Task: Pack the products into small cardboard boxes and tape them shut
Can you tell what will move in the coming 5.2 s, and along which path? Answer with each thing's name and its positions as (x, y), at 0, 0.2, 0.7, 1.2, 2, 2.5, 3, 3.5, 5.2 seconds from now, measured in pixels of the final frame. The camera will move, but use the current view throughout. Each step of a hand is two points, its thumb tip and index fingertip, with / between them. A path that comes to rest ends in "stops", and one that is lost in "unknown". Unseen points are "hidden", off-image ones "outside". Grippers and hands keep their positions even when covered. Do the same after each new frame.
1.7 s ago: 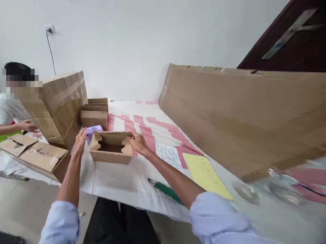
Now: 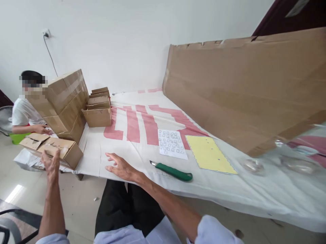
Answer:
small taped cardboard box: (62, 151) (62, 154) (69, 154) (99, 159) (115, 163) (105, 167) (119, 160) (123, 160) hidden
small white sticker: hidden hidden hidden hidden (99, 165) (108, 162) hidden hidden hidden
left hand: (58, 149)/(46, 148) (62, 151)/(51, 149) (53, 146)/(53, 148) unknown
right hand: (106, 168)/(102, 155) (97, 168)/(95, 153) (97, 165)/(99, 151) (118, 153)/(118, 147) (138, 151)/(138, 147) (108, 168)/(107, 164) (104, 159)/(107, 162) (105, 158)/(107, 161) (203, 151)/(203, 155)

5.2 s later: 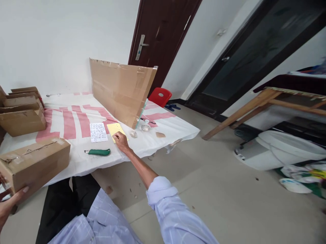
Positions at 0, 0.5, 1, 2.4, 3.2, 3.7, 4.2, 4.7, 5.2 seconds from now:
small taped cardboard box: hidden (36, 167) (36, 168) (44, 175) (44, 178) (47, 175) (43, 178) stops
green utility knife: (98, 152) (98, 152) (98, 152) (74, 154) (35, 168) (73, 145) (93, 151) (71, 150) (86, 146)
right hand: (114, 136)/(114, 139) (102, 138)/(102, 141) (100, 141)/(100, 144) (76, 154)/(78, 156) (38, 166)/(45, 165) (72, 147)/(78, 147) (94, 151)/(95, 151) (73, 150)/(74, 151) (85, 147)/(86, 148)

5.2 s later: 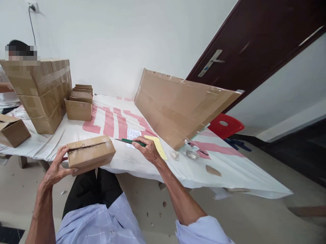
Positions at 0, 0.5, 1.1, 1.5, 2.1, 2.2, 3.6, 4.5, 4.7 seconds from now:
small taped cardboard box: (91, 154) (92, 153) (91, 152) (90, 153) (90, 153) (90, 153) (92, 141) (93, 136) (93, 136)
green utility knife: (131, 142) (127, 138) (130, 158) stops
pink wipes pack: hidden hidden hidden hidden (92, 154) (92, 154) (106, 123) (99, 151) (93, 125)
left hand: (76, 167)/(73, 149) (78, 168)/(75, 148) (78, 167)/(72, 143) (78, 167)/(70, 141) (79, 167)/(71, 141) (79, 168)/(71, 142) (84, 146)/(75, 125) (86, 152)/(80, 137) (73, 122)/(73, 117)
right hand: (131, 143)/(130, 144) (127, 138)/(128, 140) (122, 147)/(119, 144) (111, 147)/(107, 146) (104, 155)/(103, 159) (101, 154)/(99, 158) (114, 127)/(106, 111) (107, 153)/(102, 133) (110, 133)/(108, 115)

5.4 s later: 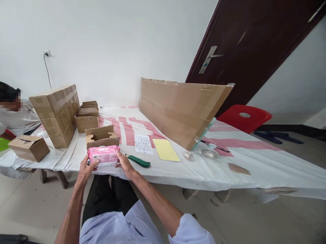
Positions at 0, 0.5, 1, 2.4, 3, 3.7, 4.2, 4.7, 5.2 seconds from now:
small taped cardboard box: (102, 138) (102, 138) (102, 138) (102, 138) (102, 138) (105, 141) (96, 137) (85, 132) (86, 127)
pink wipes pack: (103, 156) (101, 121) (104, 144) (97, 125) (73, 116) (93, 128) (92, 126) hidden hidden
left hand: (100, 159)/(96, 153) (87, 127)/(91, 122) (93, 145)/(96, 143) (87, 126)/(90, 123) (71, 120)/(62, 114) (92, 131)/(90, 126) (74, 133)/(72, 132) (92, 141)/(89, 144) (92, 133)/(90, 135)
right hand: (115, 149)/(110, 155) (119, 119)/(112, 116) (118, 140)/(114, 145) (111, 125)/(107, 116) (116, 131)/(117, 122) (117, 136)/(117, 139) (107, 131)/(107, 132) (107, 141)/(105, 137) (133, 158)/(129, 155)

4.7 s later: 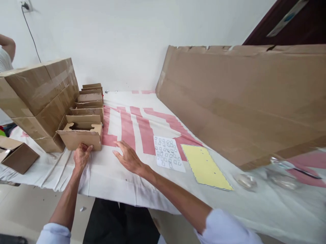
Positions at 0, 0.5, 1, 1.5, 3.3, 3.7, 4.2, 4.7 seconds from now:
small taped cardboard box: (81, 134) (84, 124) stops
small cardboard box with torn seam: (16, 155) (16, 155) (16, 155) (16, 155) (28, 163) (28, 164) (27, 164) (62, 171)
green utility knife: (160, 183) (160, 183) (159, 181) (157, 183) (155, 183) (155, 182) (154, 180) (153, 179)
left hand: (91, 146)/(88, 150) (92, 131)/(89, 135) unknown
right hand: (114, 151)/(111, 143) (153, 180)/(147, 174) (159, 186)/(156, 178) (160, 188)/(157, 181) (158, 185)/(155, 178) (157, 185)/(154, 179) (157, 182)/(153, 176) (156, 180)/(151, 173)

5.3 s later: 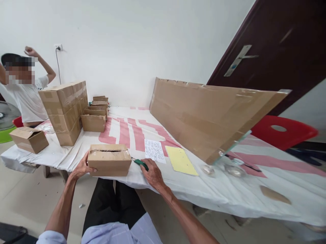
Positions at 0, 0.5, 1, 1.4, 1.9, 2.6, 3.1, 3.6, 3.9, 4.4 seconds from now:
small cardboard box with torn seam: (109, 160) (116, 161) (120, 163) (121, 163) (123, 163) (93, 167) (115, 169) (118, 171) stops
green utility knife: (141, 164) (150, 172) stops
left hand: (97, 169)/(96, 149) (108, 177)/(97, 150) (113, 181)/(100, 153) (114, 184)/(101, 155) (119, 182)/(104, 154) (75, 180)/(80, 165) (104, 187)/(93, 157) (105, 191)/(95, 159) stops
right hand: (142, 165)/(139, 162) (124, 160)/(122, 155) (115, 165)/(113, 163) (129, 158)/(126, 159) (126, 161)/(123, 161) (125, 165)/(121, 162) (122, 170)/(118, 170) (111, 180)/(108, 174) (114, 179)/(115, 175) (114, 178)/(114, 174)

